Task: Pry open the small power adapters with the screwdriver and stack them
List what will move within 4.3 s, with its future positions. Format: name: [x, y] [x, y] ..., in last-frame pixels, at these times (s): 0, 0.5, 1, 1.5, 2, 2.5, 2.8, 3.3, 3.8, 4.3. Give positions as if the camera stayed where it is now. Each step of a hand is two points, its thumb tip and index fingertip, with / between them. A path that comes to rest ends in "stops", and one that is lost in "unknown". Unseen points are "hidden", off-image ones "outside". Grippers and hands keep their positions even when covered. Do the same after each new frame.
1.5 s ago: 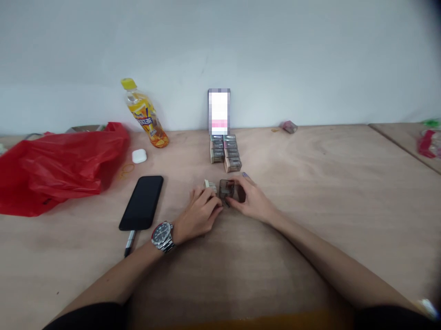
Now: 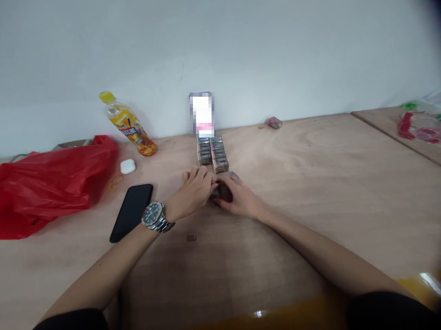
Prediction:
small metal piece: hidden hidden [216, 205] hidden hidden hidden hidden hidden hidden [218, 189]
left hand: [215, 185]/[209, 185] [215, 183]/[211, 184] [211, 210]/[209, 211] [214, 196]/[214, 196] [216, 207]/[213, 208] [214, 206]/[210, 206] [215, 207]/[211, 207] [214, 207]/[213, 207] [209, 206]/[211, 207] [211, 196]/[209, 196]

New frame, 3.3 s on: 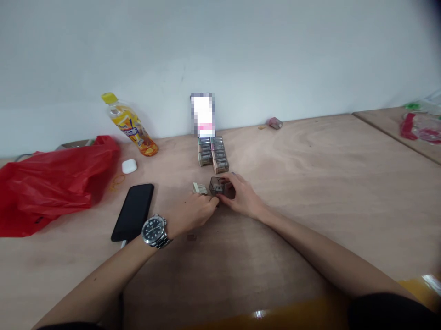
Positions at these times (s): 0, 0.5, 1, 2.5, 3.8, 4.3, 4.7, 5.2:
cream plastic adapter insert: [200, 189] [200, 189] hidden [208, 197] [206, 200] stops
left hand: [214, 207]/[213, 207] [209, 206]/[211, 207] [212, 196]/[209, 196] [202, 205]/[210, 184] [195, 204]/[211, 191] [196, 205]/[212, 191] [193, 204]/[210, 193] [192, 203]/[207, 190]
right hand: [221, 195]/[218, 179] [221, 195]/[217, 179] [221, 195]/[217, 181] [217, 206]/[212, 193] [216, 205]/[212, 196] [216, 207]/[210, 195] [220, 203]/[211, 197] [216, 206]/[213, 197]

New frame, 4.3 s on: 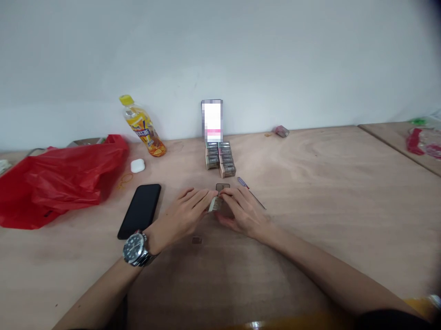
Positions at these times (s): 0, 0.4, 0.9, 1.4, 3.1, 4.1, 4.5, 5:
cream plastic adapter insert: [214, 204] [213, 204] [212, 203] [203, 193] [203, 192] [214, 201] [215, 201] [214, 205]
smoky translucent adapter casing: [223, 188] [223, 188] [223, 188] [223, 188] hidden [226, 201] [224, 201] [222, 205]
left hand: [204, 207]/[220, 195] [200, 207]/[218, 196] [199, 206]/[214, 193] [200, 202]/[206, 184] [202, 202]/[204, 180] [210, 210]/[216, 189] [212, 212]/[216, 191] [208, 210]/[216, 194]
right hand: [222, 210]/[217, 198] [226, 207]/[218, 200] [222, 209]/[220, 200] [229, 193]/[230, 186] unknown

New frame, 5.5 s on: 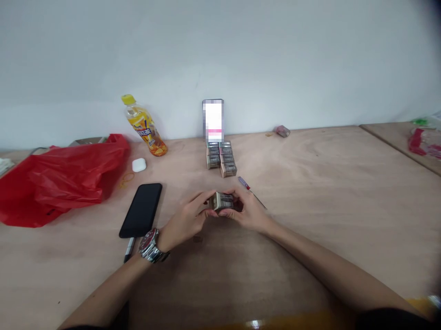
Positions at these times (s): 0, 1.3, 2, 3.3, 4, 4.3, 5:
cream plastic adapter insert: [217, 201] [192, 162] [185, 157] stops
smoky translucent adapter casing: [225, 201] [192, 169] [186, 164] stops
cream plastic adapter insert: [208, 164] [208, 164] [208, 164] [214, 202] [209, 199] stops
smoky translucent adapter casing: [214, 164] [214, 164] [214, 164] [221, 201] [227, 196] [227, 192] [225, 184]
left hand: [209, 207]/[218, 191] [192, 167]/[194, 167] [211, 165]/[209, 160] [214, 211]/[218, 193] [205, 207]/[208, 189] stops
right hand: [219, 212]/[221, 196] [226, 196]/[222, 188] [225, 198]/[220, 191] [225, 208]/[214, 194] [227, 203]/[226, 187] [229, 200]/[226, 187] [248, 185]/[250, 183]

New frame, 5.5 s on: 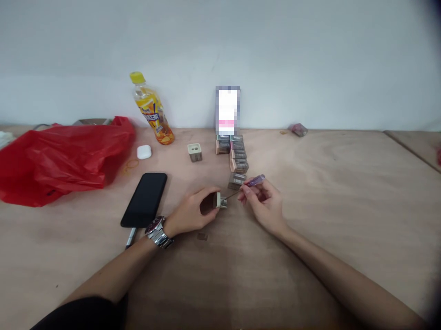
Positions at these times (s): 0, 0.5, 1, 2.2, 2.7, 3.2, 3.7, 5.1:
small screwdriver with purple and red handle: [245, 186] [245, 188] [253, 187] [251, 191] [257, 189] [258, 190] [249, 192] [254, 191]
cream plastic adapter insert: [220, 200] [220, 200] [220, 200] [220, 199] [220, 199] [220, 199] [221, 201] [215, 193]
left hand: [216, 208]/[223, 191] [217, 208]/[223, 191] [216, 208]/[224, 190] [216, 207]/[222, 189] [216, 207]/[222, 189] [217, 207]/[221, 189] [217, 208]/[223, 191] [213, 200]/[217, 182]
right hand: [244, 188]/[245, 186] [245, 188]/[246, 187] [250, 185]/[254, 187] [249, 189]/[251, 189] [255, 188]/[256, 188] [256, 188]/[253, 189] [248, 190]/[245, 191] [251, 191]/[249, 190]

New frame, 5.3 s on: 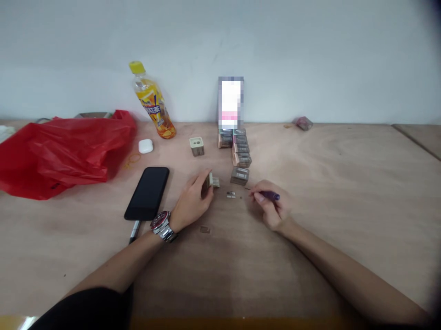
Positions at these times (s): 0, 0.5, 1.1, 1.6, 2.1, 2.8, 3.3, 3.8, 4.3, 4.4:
left hand: [211, 188]/[215, 169] [224, 206]/[235, 194] [226, 204]/[231, 196] [227, 199]/[226, 200] [225, 201]/[224, 202] [224, 196]/[229, 193] [229, 202]/[226, 202] [227, 202]/[224, 203] [226, 199]/[224, 200] [226, 197]/[224, 197]
right hand: [258, 195]/[251, 194] [260, 186]/[253, 185] [247, 183]/[247, 170] [247, 186]/[247, 173] [246, 188]/[245, 172] [247, 186]/[244, 168] stops

